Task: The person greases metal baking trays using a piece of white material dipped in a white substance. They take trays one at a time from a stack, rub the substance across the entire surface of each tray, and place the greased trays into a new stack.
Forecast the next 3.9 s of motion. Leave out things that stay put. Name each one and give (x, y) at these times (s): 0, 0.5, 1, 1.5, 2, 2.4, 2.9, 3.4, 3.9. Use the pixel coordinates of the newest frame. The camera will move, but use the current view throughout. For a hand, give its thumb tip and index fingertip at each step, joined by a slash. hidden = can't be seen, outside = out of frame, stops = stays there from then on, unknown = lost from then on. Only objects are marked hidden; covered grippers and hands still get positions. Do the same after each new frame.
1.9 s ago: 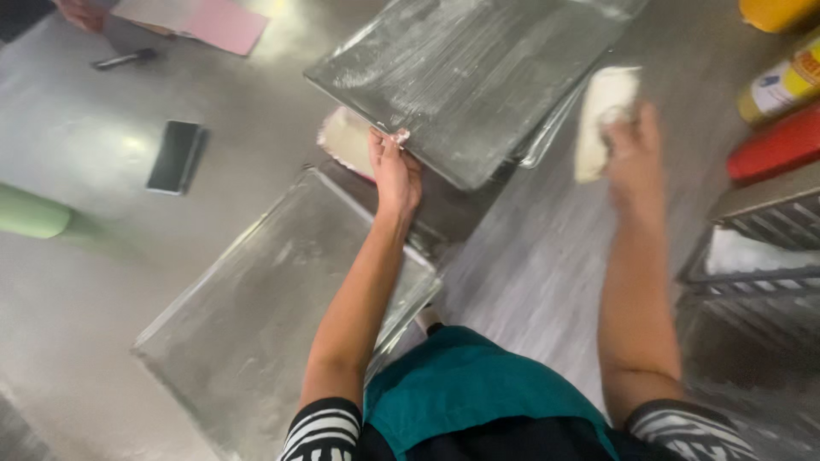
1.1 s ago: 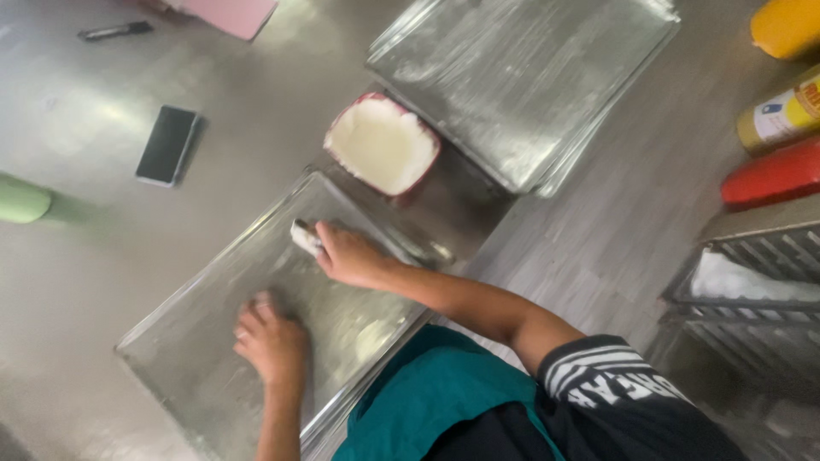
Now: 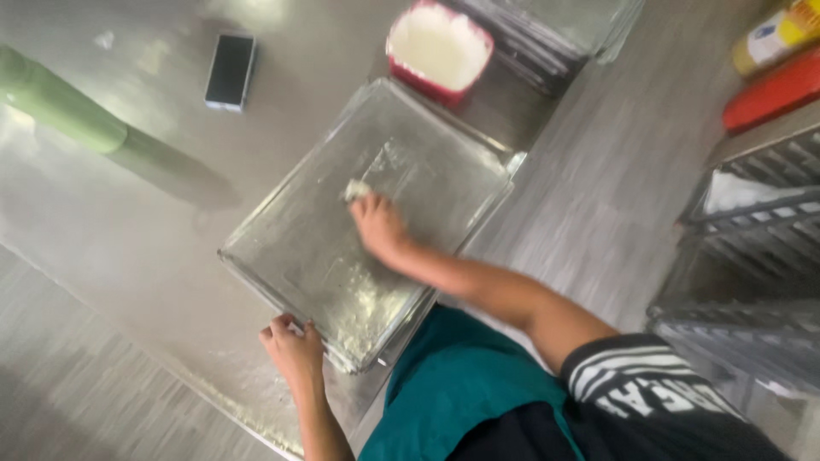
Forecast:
white grease spreader: (357, 192) (325, 234) (387, 189) (380, 237) (369, 198) (371, 140) (283, 261) (416, 79) outside
metal baking tray: (366, 223) (368, 226) (374, 214) (385, 205) (385, 199) (383, 197) (387, 196) (387, 199) (400, 196)
left hand: (306, 321)/(288, 315) (305, 318)/(301, 328) (307, 311)/(308, 324) (312, 306)/(318, 313) (311, 309)/(317, 311) (312, 311)/(317, 316) (315, 311)/(318, 314) stops
right hand: (362, 213)/(365, 207) (340, 253)/(340, 233) (398, 205)/(396, 196) (402, 251)/(402, 240) (373, 210)/(376, 197) (387, 154)/(386, 134) (301, 270)/(300, 261) (429, 90)/(429, 75) outside

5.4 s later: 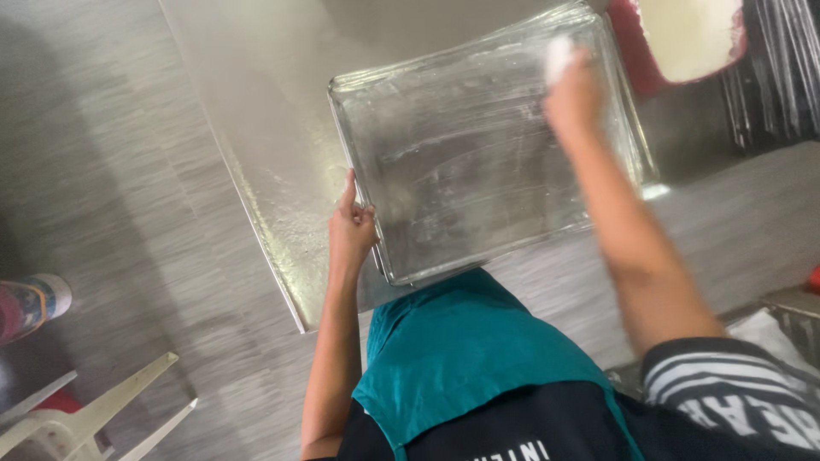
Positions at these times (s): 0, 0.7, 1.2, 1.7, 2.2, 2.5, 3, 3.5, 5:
white grease spreader: (559, 58) (399, 142) (478, 140) (574, 137) (374, 212) (506, 153) (724, 94) (657, 169) outside
metal baking tray: (487, 151) (485, 147) (490, 148) (485, 143) (494, 138) (479, 133) (450, 130) outside outside
left hand: (369, 209)/(347, 168) (365, 210)/(346, 170) (368, 201)/(364, 190) (370, 204)/(359, 181) (352, 194)/(362, 184) (366, 207)/(356, 185) (309, 190)/(284, 148) (666, 13)/outside (611, 3)/(639, 11)
right hand: (557, 95)/(580, 52) (416, 167)/(421, 144) (477, 161)/(484, 151) (578, 161)/(590, 135) (403, 232)/(402, 216) (513, 182)/(522, 164) (723, 108)/(757, 87) (672, 147)/(692, 128) outside

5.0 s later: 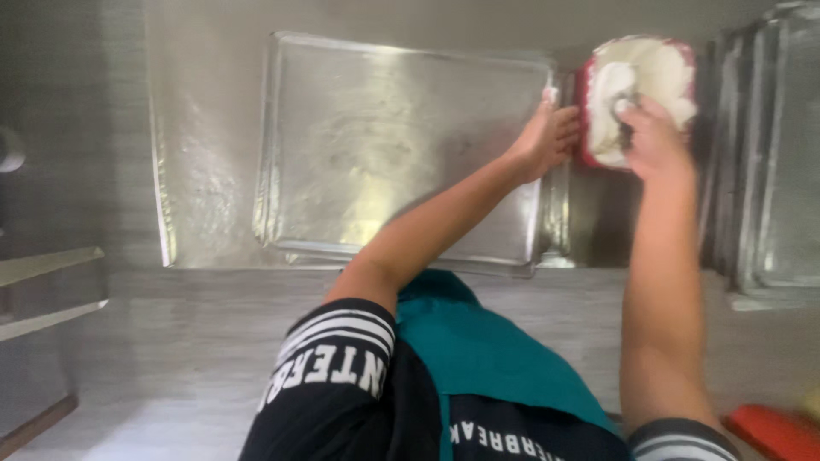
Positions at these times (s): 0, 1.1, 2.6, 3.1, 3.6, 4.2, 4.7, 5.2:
white grease spreader: (614, 97) (332, 88) (593, 177) (382, 158) (523, 200) (433, 192) (435, 172) (569, 137)
metal baking tray: (407, 151) (459, 173) (457, 181) (458, 180) (458, 185) (452, 173) (464, 174) (465, 172)
left hand: (546, 91)/(575, 110) (321, 198)/(319, 162) (330, 213)/(333, 166) (332, 214)/(335, 174) (337, 213)/(341, 172) (332, 211)/(339, 166) (339, 217)/(341, 173) (331, 213)/(337, 166)
right hand: (621, 107)/(615, 93) (348, 114)/(354, 104) (580, 192)/(599, 184) (382, 189)/(396, 171) (512, 221)/(535, 211) (432, 220)/(446, 208) (433, 189)/(446, 179) (567, 152)/(587, 138)

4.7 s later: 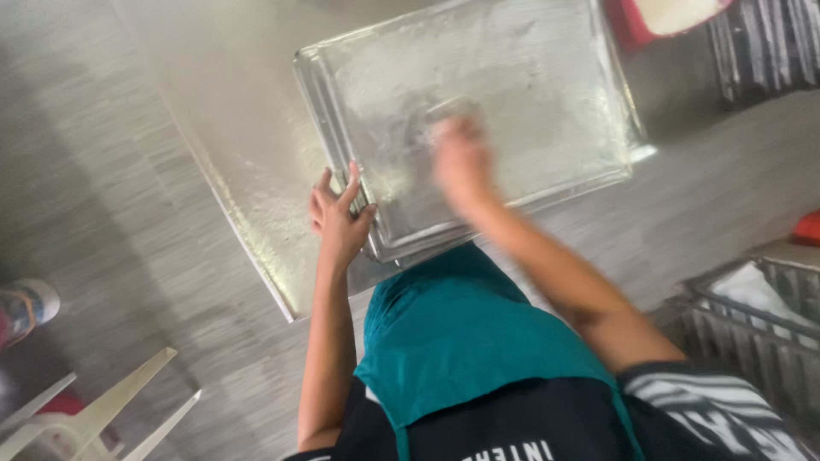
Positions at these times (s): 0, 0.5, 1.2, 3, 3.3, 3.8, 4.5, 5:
white grease spreader: (442, 128) (563, 23) (329, 129) (634, 132) (643, 66) outside outside outside
metal baking tray: (471, 115) (472, 112) (464, 113) outside outside outside stops
left hand: (374, 214)/(357, 172) (366, 214)/(351, 167) (362, 213)/(349, 172) outside outside (555, 9)/outside (631, 51)/(585, 20) (638, 44)/(587, 13)
right hand: (448, 145)/(456, 130) (568, 40)/(584, 13) (349, 162)/(355, 131) (646, 116)/(672, 93) (639, 88)/(648, 69) outside outside outside

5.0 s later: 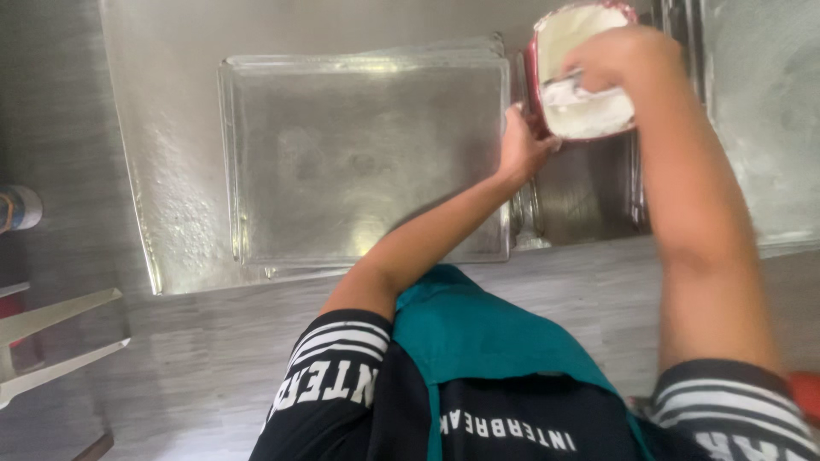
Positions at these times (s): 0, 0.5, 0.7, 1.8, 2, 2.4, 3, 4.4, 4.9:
white grease spreader: (564, 90) (587, 60) (578, 57) (522, 117) (464, 114) (295, 127) (543, 131) (442, 182) (452, 216)
metal baking tray: (366, 160) (366, 160) (366, 160) (353, 190) (353, 183) (356, 177) (336, 183) (376, 198) (396, 202)
left hand: (560, 136)/(526, 101) (535, 92)/(530, 67) (531, 87)/(533, 71) (276, 214)/(262, 180) (284, 213)/(272, 182) (288, 220)/(274, 189) (278, 224)/(268, 184) (290, 219)/(277, 180) (295, 221)/(282, 190)
right hand: (593, 86)/(563, 69) (589, 80)/(608, 58) (578, 83)/(599, 62) (521, 137)/(533, 115) (465, 124)/(472, 112) (312, 154)/(314, 136) (533, 157)/(548, 139) (429, 203)/(438, 193) (448, 247)/(462, 226)

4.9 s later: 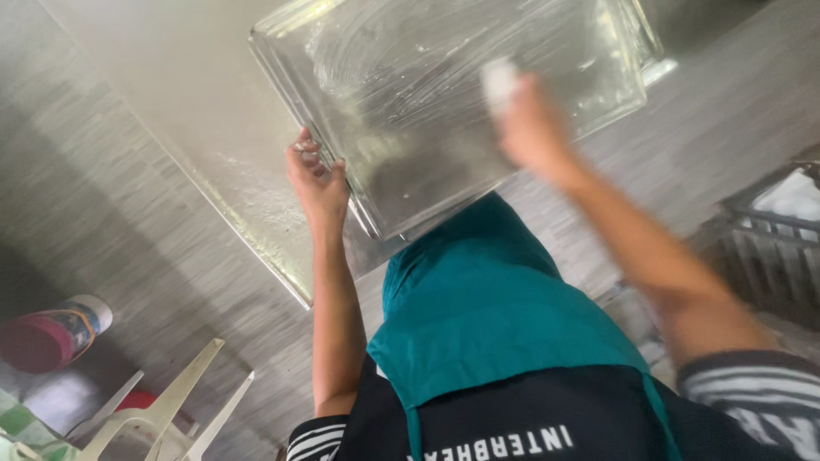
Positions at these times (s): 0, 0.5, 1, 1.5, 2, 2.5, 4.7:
white grease spreader: (500, 85) (420, 128) (547, 77) (352, 132) outside outside hidden
metal baking tray: (451, 83) (453, 85) (456, 77) (459, 66) (454, 62) (467, 59) (467, 73)
left hand: (340, 167)/(313, 141) (345, 162)/(323, 147) (345, 161)/(326, 143) (346, 157)/(327, 136) (344, 158)/(319, 125) (349, 160)/(314, 117) (347, 174)/(316, 133)
right hand: (507, 123)/(515, 92) (429, 163)/(430, 148) (544, 110)/(557, 87) (382, 150)/(378, 132) outside (357, 21)/(354, 10) outside

